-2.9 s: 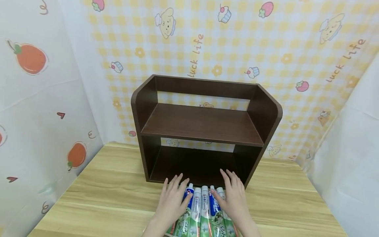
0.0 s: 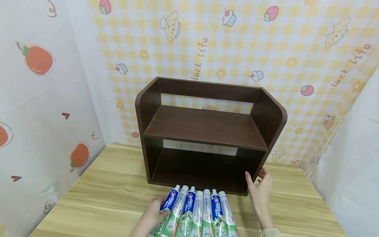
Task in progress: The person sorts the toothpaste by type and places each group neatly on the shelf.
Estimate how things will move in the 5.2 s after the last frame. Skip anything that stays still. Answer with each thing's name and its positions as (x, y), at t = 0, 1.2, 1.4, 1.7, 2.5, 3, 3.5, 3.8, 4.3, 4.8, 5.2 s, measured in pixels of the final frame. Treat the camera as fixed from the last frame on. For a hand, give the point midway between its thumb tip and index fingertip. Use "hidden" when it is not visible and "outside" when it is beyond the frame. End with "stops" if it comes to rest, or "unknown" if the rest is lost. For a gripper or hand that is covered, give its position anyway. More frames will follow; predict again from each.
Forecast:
blue and green Crest toothpaste tube: (165, 212) (165, 207) (169, 203) (177, 200) (192, 183) (209, 166) (229, 145) (236, 133) (248, 125) stops
left hand: (165, 206) (166, 213) (169, 209) (176, 202) (192, 182) (210, 166) (229, 146) (235, 133) (246, 123) (247, 122) (245, 120)

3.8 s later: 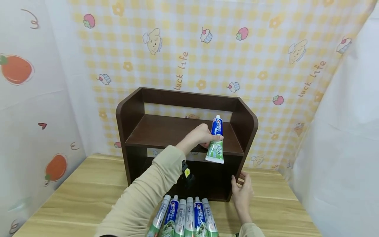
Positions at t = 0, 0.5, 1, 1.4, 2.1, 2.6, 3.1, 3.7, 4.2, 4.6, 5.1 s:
blue and green Crest toothpaste tube: (216, 139) (227, 132) stops
left hand: (215, 138) (225, 129) (226, 128) (225, 126) (225, 132) (212, 145) (199, 154) (181, 171) (165, 189) (159, 199) (154, 210)

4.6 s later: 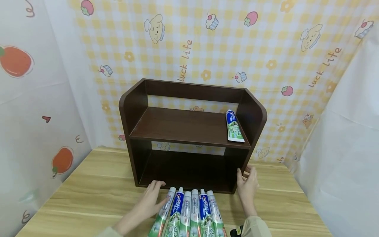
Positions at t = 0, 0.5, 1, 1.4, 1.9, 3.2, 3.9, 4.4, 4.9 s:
silver and green toothpaste tube: (163, 213) (163, 213) (164, 212) (164, 213) (165, 214) (178, 195) (197, 183) (209, 177) (217, 176)
left hand: (164, 193) (160, 203) (161, 212) (161, 218) (163, 218) (176, 197) (195, 185) (207, 174) (215, 173)

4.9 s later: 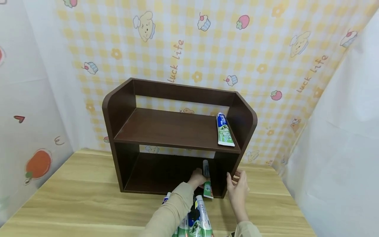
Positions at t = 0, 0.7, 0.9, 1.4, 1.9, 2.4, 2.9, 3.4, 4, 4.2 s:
blue and green Crest toothpaste tube: (166, 203) (166, 203) (166, 203) (166, 203) (166, 203) (166, 203) (166, 203) (166, 203) (163, 223) (162, 224)
left hand: (205, 176) (204, 174) (204, 171) (202, 175) (196, 179) (180, 182) (169, 190) (160, 209) (161, 218) (161, 226)

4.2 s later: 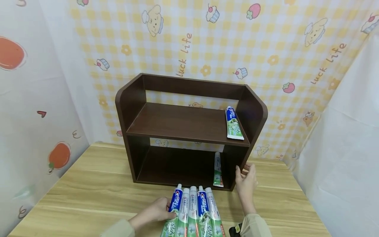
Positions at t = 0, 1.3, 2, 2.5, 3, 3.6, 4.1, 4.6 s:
blue and green Crest toothpaste tube: (174, 213) (178, 206) (187, 191) (194, 163) (197, 134) (201, 120) stops
left hand: (171, 216) (176, 207) (184, 188) (189, 162) (193, 134) (197, 119) (194, 115) (195, 112)

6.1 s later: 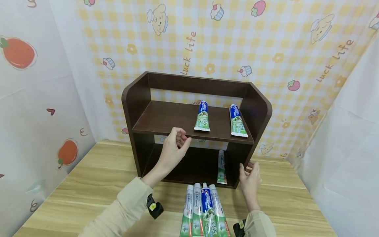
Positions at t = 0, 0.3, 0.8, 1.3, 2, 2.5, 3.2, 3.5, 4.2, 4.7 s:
silver and green toothpaste tube: (188, 211) (188, 211) (188, 211) (188, 211) (188, 210) (187, 211) (186, 201) (187, 191) (194, 171) (200, 166)
left hand: (186, 137) (184, 153) (185, 172) (185, 189) (186, 209) (189, 214) (185, 201) (186, 192) (190, 167) (194, 162)

